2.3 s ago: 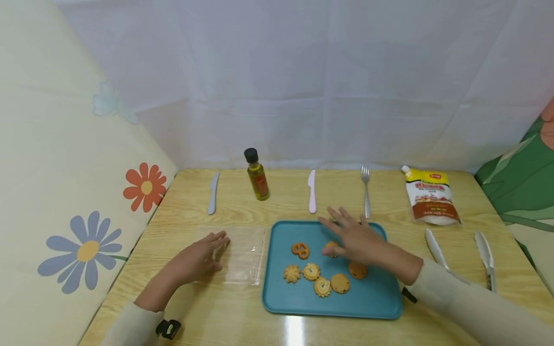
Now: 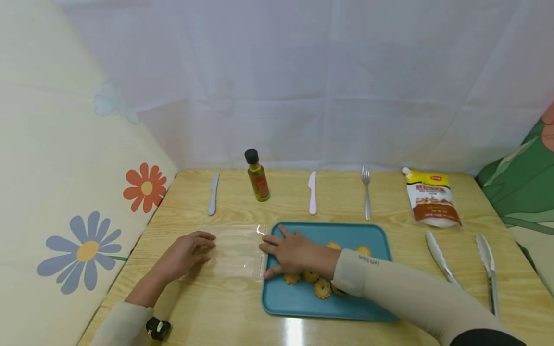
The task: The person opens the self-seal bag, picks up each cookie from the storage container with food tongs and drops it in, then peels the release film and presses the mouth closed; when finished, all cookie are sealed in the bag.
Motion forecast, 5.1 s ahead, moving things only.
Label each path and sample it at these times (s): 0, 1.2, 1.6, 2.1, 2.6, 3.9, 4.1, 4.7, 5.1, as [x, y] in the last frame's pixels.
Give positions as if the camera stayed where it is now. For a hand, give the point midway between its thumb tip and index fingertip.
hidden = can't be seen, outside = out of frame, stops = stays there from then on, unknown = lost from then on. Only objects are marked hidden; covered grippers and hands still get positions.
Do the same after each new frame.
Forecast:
white-tipped food tongs: [475, 283] [475, 283] [475, 283] [475, 283] [475, 283] [475, 283] [480, 286] [477, 284] [481, 273]

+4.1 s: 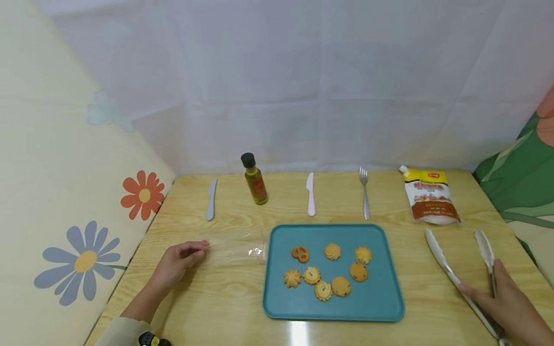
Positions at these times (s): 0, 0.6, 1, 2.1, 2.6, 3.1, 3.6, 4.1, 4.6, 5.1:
white-tipped food tongs: [475, 286] [473, 284] [477, 273] [433, 262] [419, 257] [412, 253] [407, 251] [406, 251] [402, 245] [377, 239]
golden swirl cookie: [364, 255] [364, 255] [364, 255] [364, 255] [364, 255] [364, 255] [364, 255] [363, 251] [357, 246] [335, 243]
right hand: [459, 266] [455, 266] [462, 262] [404, 255] [389, 255] [380, 252] [377, 251] [376, 251] [372, 244] [349, 238]

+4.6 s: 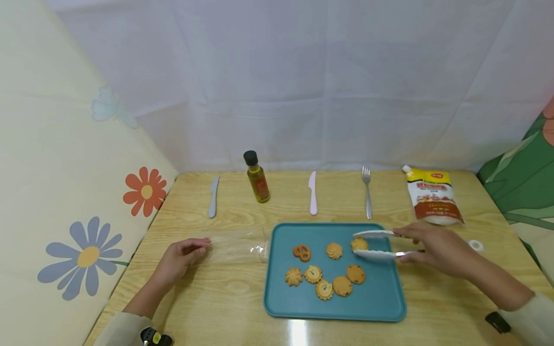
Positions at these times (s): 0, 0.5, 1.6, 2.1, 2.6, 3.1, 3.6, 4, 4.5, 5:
white-tipped food tongs: [407, 245] [381, 239] [325, 234] [305, 235] [296, 235] [305, 230] [292, 235] [277, 238] stops
golden swirl cookie: [359, 245] [337, 243] [287, 242] [268, 244] [260, 244] [268, 236] [257, 243] [244, 245] stops
left hand: [193, 243] [193, 244] [193, 244] [193, 244] [193, 244] [193, 244] [193, 244] [193, 244] [194, 245] [204, 249]
right hand: [374, 243] [351, 238] [299, 234] [278, 236] [271, 235] [277, 230] [266, 235] [253, 237] stops

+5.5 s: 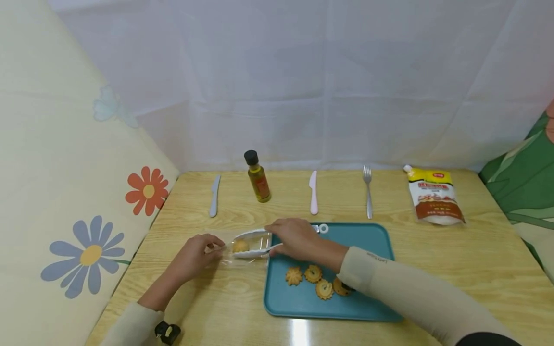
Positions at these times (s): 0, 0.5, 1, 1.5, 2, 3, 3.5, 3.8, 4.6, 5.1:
white-tipped food tongs: [273, 240] [271, 241] [270, 241] [296, 240] [336, 241] [379, 244] [378, 243] [378, 242] [361, 237] [328, 235]
round ridged golden cookie: [334, 252] [334, 252] [334, 252] [334, 252] [334, 252] [334, 252] [334, 252] [334, 245] [317, 242] [286, 243]
right hand: [249, 239] [247, 240] [248, 241] [273, 237] [312, 239] [352, 240] [350, 242] [350, 241] [333, 236] [302, 235]

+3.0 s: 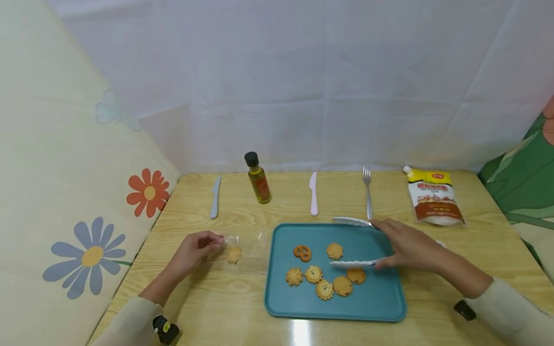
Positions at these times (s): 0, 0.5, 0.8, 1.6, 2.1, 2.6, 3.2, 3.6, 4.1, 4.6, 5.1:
white-tipped food tongs: [379, 244] [378, 244] [378, 243] [361, 238] [328, 236] [302, 238] [277, 241] [270, 243] [278, 242] [295, 242] [313, 244]
round ridged golden cookie: [335, 251] [335, 251] [334, 246] [318, 242] [287, 244] [263, 248] [242, 248] [235, 248] stops
right hand: [352, 240] [350, 242] [350, 242] [333, 237] [303, 236] [276, 240] [253, 241] [247, 241] [255, 239] [271, 239] [287, 243]

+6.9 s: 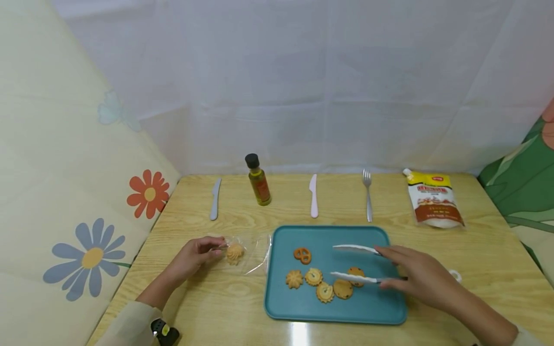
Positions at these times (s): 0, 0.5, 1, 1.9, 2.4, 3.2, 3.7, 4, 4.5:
white-tipped food tongs: [385, 267] [402, 275] [405, 275] [405, 276] [405, 271] [389, 260] [370, 250] [357, 245] [328, 239]
round brown chip cookie: [357, 276] [357, 276] [357, 276] [357, 276] [357, 271] [344, 261] [327, 253] [314, 249] [288, 246]
right hand: [355, 263] [371, 271] [374, 274] [373, 274] [374, 271] [361, 258] [344, 249] [330, 243] [303, 239]

